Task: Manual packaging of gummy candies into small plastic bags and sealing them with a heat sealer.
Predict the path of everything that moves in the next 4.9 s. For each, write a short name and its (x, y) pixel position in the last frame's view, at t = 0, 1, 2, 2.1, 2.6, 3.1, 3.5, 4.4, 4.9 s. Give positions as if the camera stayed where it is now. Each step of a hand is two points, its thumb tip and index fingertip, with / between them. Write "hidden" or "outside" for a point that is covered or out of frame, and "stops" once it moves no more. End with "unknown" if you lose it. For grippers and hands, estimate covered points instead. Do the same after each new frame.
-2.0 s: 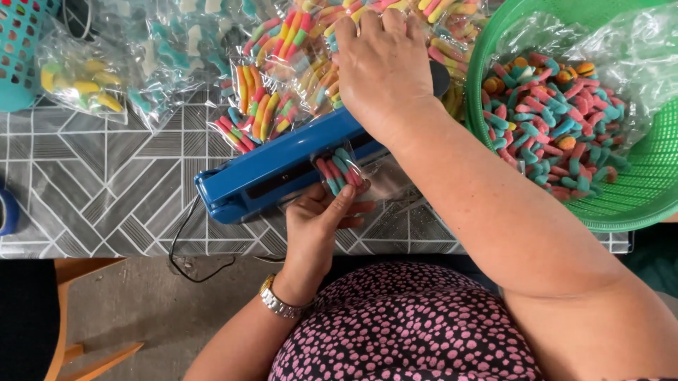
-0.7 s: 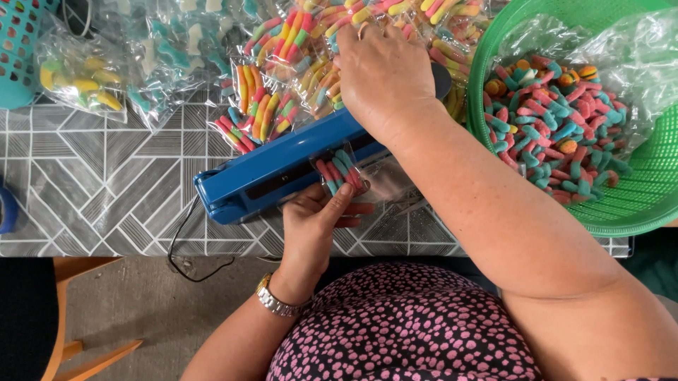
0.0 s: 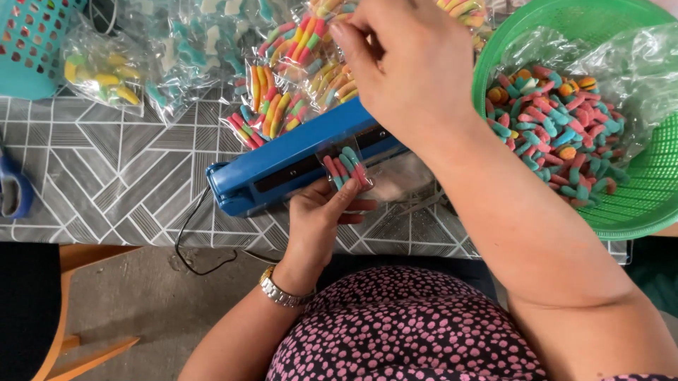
right hand: (343, 31)/(362, 42) (373, 151)/(348, 140) (324, 54)/(356, 29) (331, 58)/(358, 35) (343, 64)/(359, 31) (345, 67)/(361, 40) (345, 68)/(361, 42) (346, 54)/(364, 38) (386, 153)/(366, 137)

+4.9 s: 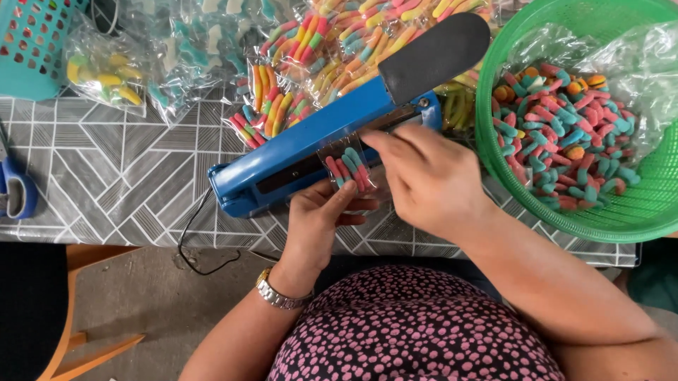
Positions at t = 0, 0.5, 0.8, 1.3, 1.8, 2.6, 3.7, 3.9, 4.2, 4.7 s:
small clear bag of pink and blue gummy worms: (349, 169) (341, 172) (336, 181) (350, 169) (349, 170) (350, 169) (359, 178) (358, 174) (362, 183) (358, 175)
left hand: (352, 182)/(365, 186) (354, 183)/(359, 185) (354, 185)/(360, 187) (352, 173)/(355, 167) (352, 172)/(353, 166) (355, 173)/(358, 168) (360, 199)/(355, 186) (363, 204)/(358, 194) (359, 206)/(356, 195) (357, 201)/(351, 197)
right hand: (388, 153)/(368, 137) (363, 164)/(345, 147) (348, 169)/(325, 155) (388, 144)/(373, 132) (362, 121)/(378, 141) (350, 126)/(370, 142) (373, 175)/(377, 176) (378, 180)/(376, 183) (381, 179)/(389, 189) (389, 172)/(387, 157)

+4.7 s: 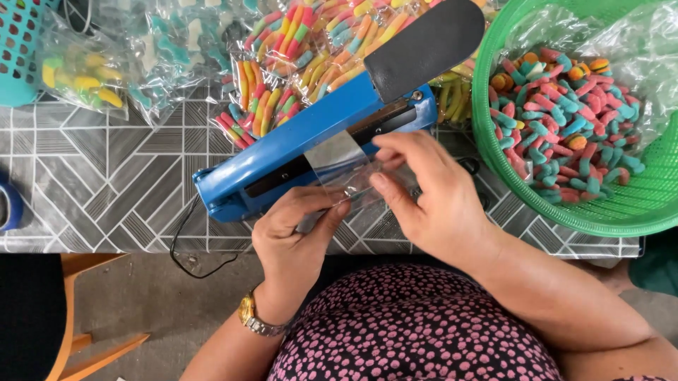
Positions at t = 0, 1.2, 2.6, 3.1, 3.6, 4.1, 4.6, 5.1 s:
small clear bag of pink and blue gummy worms: (347, 178) (358, 192) (333, 174) (335, 176) stops
left hand: (348, 205)/(341, 202) (381, 262)/(348, 200) (343, 188)/(363, 197) (346, 190)/(362, 196) (347, 190)/(362, 192) (350, 186)/(366, 185) stops
right hand: (380, 175)/(377, 159) (372, 218)/(371, 221) unknown

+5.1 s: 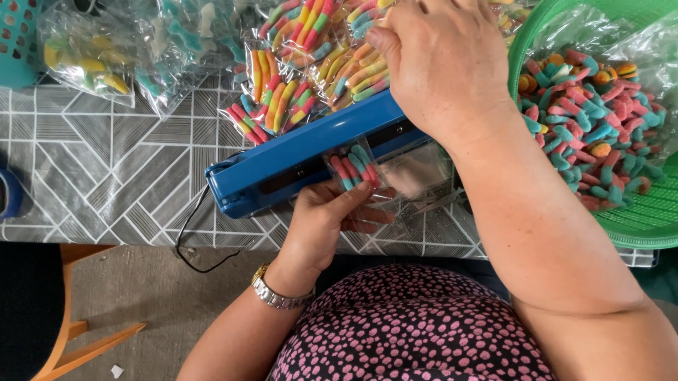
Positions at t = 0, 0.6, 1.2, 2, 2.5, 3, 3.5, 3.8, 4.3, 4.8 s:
right hand: (373, 32)/(395, 30) (378, 47)/(384, 18) (380, 57)/(381, 24) (384, 58)/(382, 14) (379, 18)/(404, 22) (375, 171)/(358, 134) (356, 174)/(329, 150) (366, 159)/(345, 147) (392, 157)/(382, 148) (375, 156)/(348, 149)

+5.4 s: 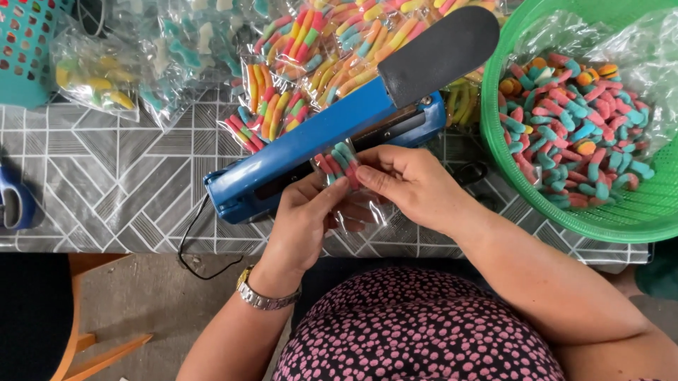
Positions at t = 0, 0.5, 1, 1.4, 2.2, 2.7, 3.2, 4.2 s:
small clear bag of pink and blue gummy worms: (343, 171) (368, 195) (380, 190) (381, 190) (369, 198) (374, 205) (379, 208) (376, 211)
left hand: (347, 178)/(354, 187) (347, 197)/(344, 181) (356, 197)/(357, 189) (391, 227)/(382, 212) (378, 217)/(356, 158) (374, 199)/(371, 192) (360, 204)/(360, 205) (372, 219)/(368, 206)
right hand: (354, 173)/(340, 168) (374, 177)/(364, 183) (392, 170)/(385, 173) (400, 168)/(386, 172) (386, 189)/(376, 180) (375, 190)/(374, 200) (380, 189)/(380, 202) (381, 185)/(374, 181)

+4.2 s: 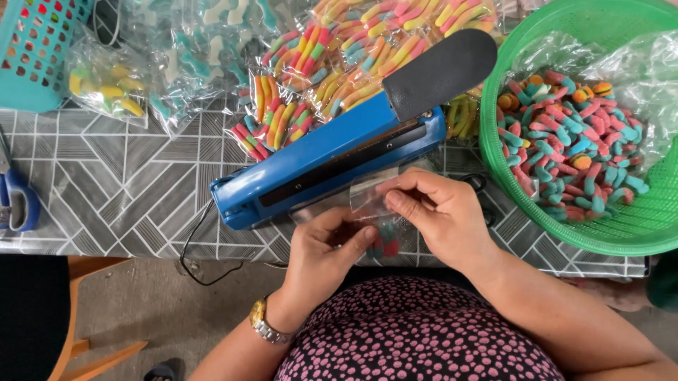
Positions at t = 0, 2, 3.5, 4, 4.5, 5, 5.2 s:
small clear bag of pink and blue gummy worms: (379, 220) (348, 196) stops
left hand: (375, 228)/(372, 215) (354, 208)/(366, 209) (358, 211)/(365, 201) (361, 216)/(364, 201) stops
right hand: (385, 194)/(378, 191) (341, 41)/outside (368, 73)/(381, 56) (370, 74)/(376, 62) (369, 74)/(378, 64) (367, 76)/(380, 64) (372, 75)/(381, 72)

